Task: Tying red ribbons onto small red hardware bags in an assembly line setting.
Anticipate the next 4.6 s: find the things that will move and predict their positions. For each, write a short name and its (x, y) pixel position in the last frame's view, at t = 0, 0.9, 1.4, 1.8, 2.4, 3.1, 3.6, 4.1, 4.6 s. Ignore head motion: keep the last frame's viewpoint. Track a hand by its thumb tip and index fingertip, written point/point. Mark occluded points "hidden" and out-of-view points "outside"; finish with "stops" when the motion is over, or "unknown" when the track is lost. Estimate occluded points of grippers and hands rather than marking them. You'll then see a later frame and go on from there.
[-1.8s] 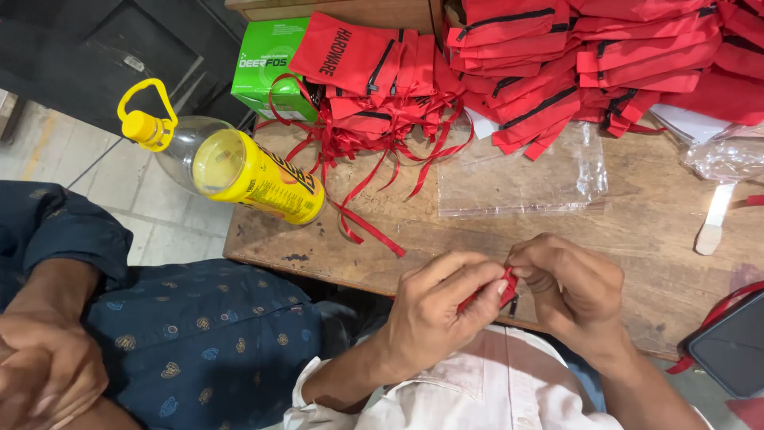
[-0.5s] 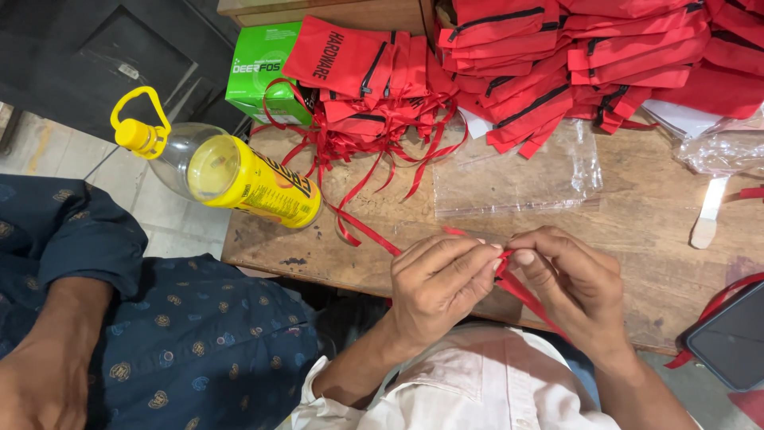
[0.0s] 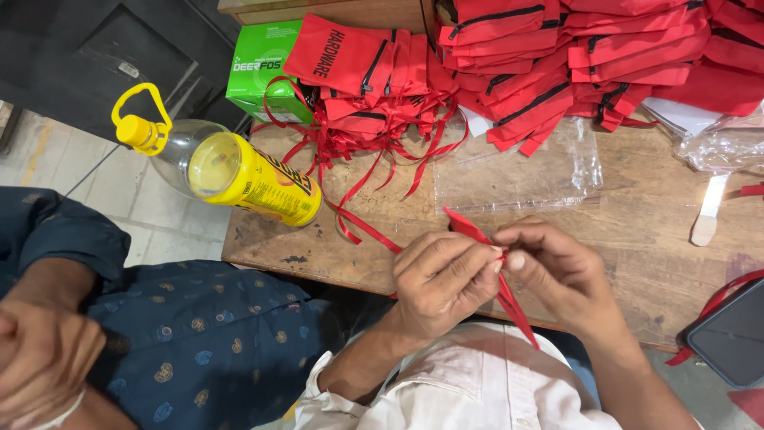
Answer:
red HARDWARE zip bag: (501, 284) (506, 256) (500, 243) (706, 118) (621, 188) stops
red satin ribbon: (501, 257) (519, 252) (484, 273) (584, 240) (520, 263) (484, 279) (496, 272) (498, 268) (499, 265)
small blade with taped handle: (709, 210) (709, 210) (709, 210) (707, 202) (705, 195) (593, 258) (504, 308) (479, 332) (498, 274)
left hand: (499, 256)/(494, 246) (504, 261)/(503, 249) (523, 279)/(521, 268) (516, 275)/(514, 263) (474, 291)/(470, 284) (415, 337)/(415, 323) (477, 300)/(479, 276) (470, 272)/(488, 279) (467, 285)/(472, 280)
right hand: (513, 261)/(501, 239) (538, 256)/(544, 246) (528, 285)/(512, 241) (689, 172)/(727, 171) (687, 219)/(708, 221) (726, 292)/(705, 298) (516, 330)/(545, 321) (493, 341)/(503, 345) (516, 294)/(527, 301)

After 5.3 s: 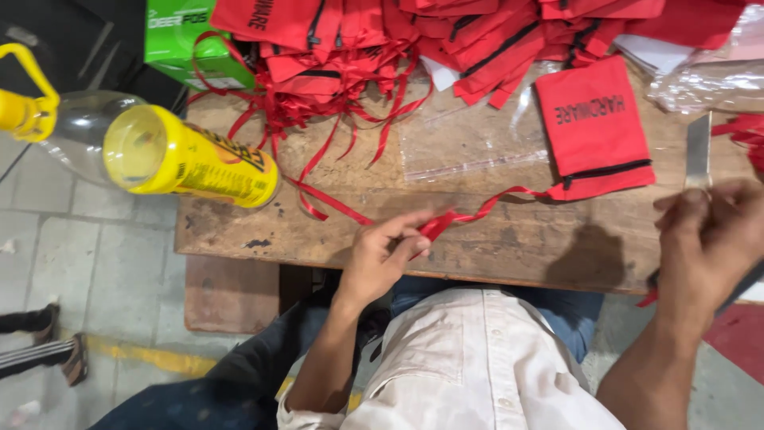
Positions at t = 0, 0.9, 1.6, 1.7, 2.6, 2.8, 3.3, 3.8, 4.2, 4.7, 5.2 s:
red HARDWARE zip bag: (594, 128) (623, 133) hidden hidden hidden hidden hidden hidden hidden hidden hidden
small blade with taped handle: (697, 173) hidden (683, 158) stops
red HARDWARE zip bag: hidden hidden hidden outside outside outside (503, 149) (479, 164) (479, 164) (482, 174) (477, 182)
red satin ribbon: hidden hidden hidden hidden (346, 206) (349, 210) (433, 248) (488, 242) (517, 257) (507, 288) (509, 261)
left hand: (420, 237)/(427, 213) (353, 219)/(328, 203) (352, 213)/(335, 197) (350, 212)/(333, 196) (338, 225)/(321, 215) (342, 226)/(325, 216) (410, 265)/(394, 249) (474, 245)/(466, 221) (500, 247)/(491, 223) (504, 239)/(492, 216) (491, 252)/(491, 245)
right hand: (693, 199)/(706, 208) (685, 159)/(693, 157) outside outside outside outside (562, 111)/(549, 105) (560, 252)/(550, 224) (550, 250)/(536, 245) (543, 267)/(528, 266) (526, 226)/(513, 225)

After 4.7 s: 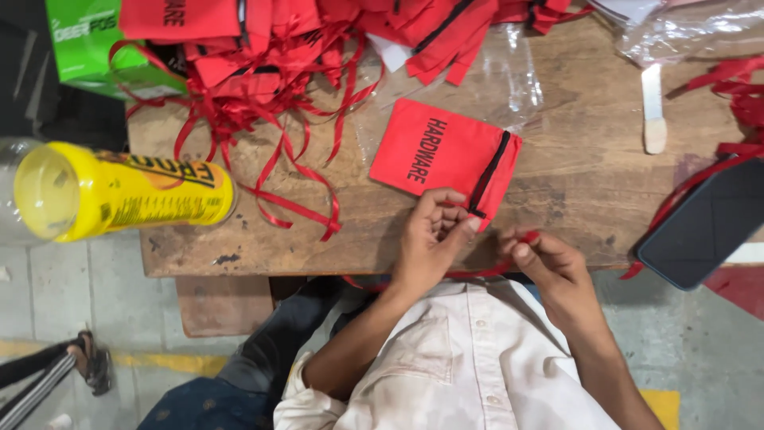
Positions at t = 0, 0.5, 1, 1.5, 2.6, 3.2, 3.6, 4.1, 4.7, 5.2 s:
red satin ribbon: (483, 272) (485, 243) (473, 253) (473, 253) (470, 255) (482, 285) (479, 285) (465, 278) (475, 275) (475, 277)
left hand: (476, 223)/(462, 199) (465, 236)/(466, 228) (477, 244)/(482, 222) (477, 243)/(482, 224) (476, 241)/(479, 224) (474, 232)/(476, 214) (475, 233)/(479, 215) (477, 237)/(478, 222) stops
right hand: (519, 247)/(504, 247) (499, 205)/(486, 204) (509, 201)/(493, 198) (508, 200)/(493, 198) (508, 200)/(491, 200) (506, 247)/(490, 254) (498, 239)/(485, 256) (489, 238)/(484, 254) (501, 237)/(493, 248) (501, 240)/(494, 256)

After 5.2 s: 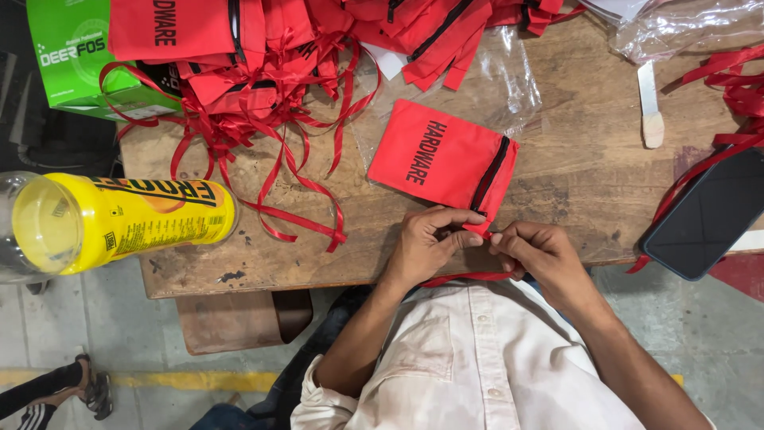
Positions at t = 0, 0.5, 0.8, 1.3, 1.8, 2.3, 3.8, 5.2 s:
left hand: (480, 241)/(479, 218) (482, 240)/(480, 219) (474, 231)/(481, 216) (477, 237)/(480, 220) (466, 233)/(472, 210) (470, 231)/(465, 209) (460, 226)/(477, 210) (463, 231)/(462, 213)
right hand: (501, 239)/(495, 255) (495, 239)/(486, 247) (501, 236)/(488, 244) (498, 232)/(491, 248) (494, 232)/(490, 250) (491, 232)/(487, 249) (494, 229)/(488, 245) (493, 237)/(497, 227)

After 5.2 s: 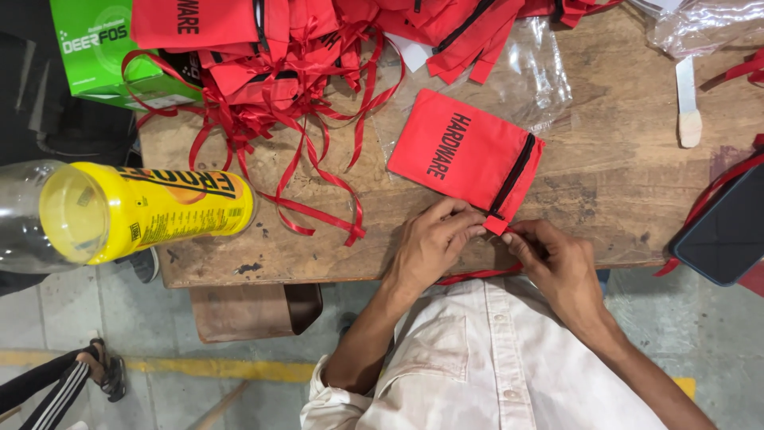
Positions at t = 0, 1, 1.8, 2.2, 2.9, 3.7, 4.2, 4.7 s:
red HARDWARE zip bag: (466, 153) (457, 161) (457, 187) (445, 203) (470, 172) (484, 209) (472, 252) (460, 298)
red satin ribbon: (483, 274) (485, 270) (467, 249) (455, 240) (458, 232) (488, 227) hidden hidden
left hand: (480, 233)/(480, 214) (479, 240)/(478, 226) (454, 264)/(468, 258) (438, 259)/(457, 246) (446, 254)/(463, 240) (483, 302)/(477, 280) (451, 274)/(447, 243) (425, 279)/(425, 271)
right hand: (510, 239)/(514, 229) (489, 230)/(488, 211) (525, 219)/(510, 216) (487, 257)/(486, 251) (488, 259)/(479, 250) (534, 168)/(525, 159) unknown

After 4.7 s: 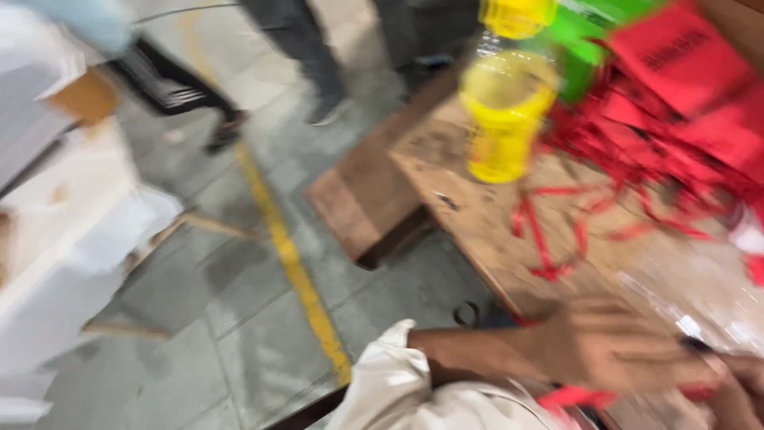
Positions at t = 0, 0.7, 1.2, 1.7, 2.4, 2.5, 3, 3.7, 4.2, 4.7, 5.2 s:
red HARDWARE zip bag: (597, 395) (668, 419) (690, 412) (685, 417) (735, 415) outside outside outside outside outside (699, 425)
red satin ribbon: hidden (717, 413) (730, 412) (735, 421) (732, 410) hidden hidden hidden outside outside (713, 380)
left hand: (668, 364)/(712, 365) (697, 396)/(708, 405) (712, 402)/(717, 401) (719, 422)/(726, 414) (688, 399)/(711, 404) (667, 400)/(703, 413) (696, 419)/(744, 423) (720, 420)/outside outside (735, 427)/outside (706, 379)/(706, 382)
right hand: (707, 374)/(697, 374) (700, 413)/outside outside outside outside outside outside outside/(706, 411) outside outside outside

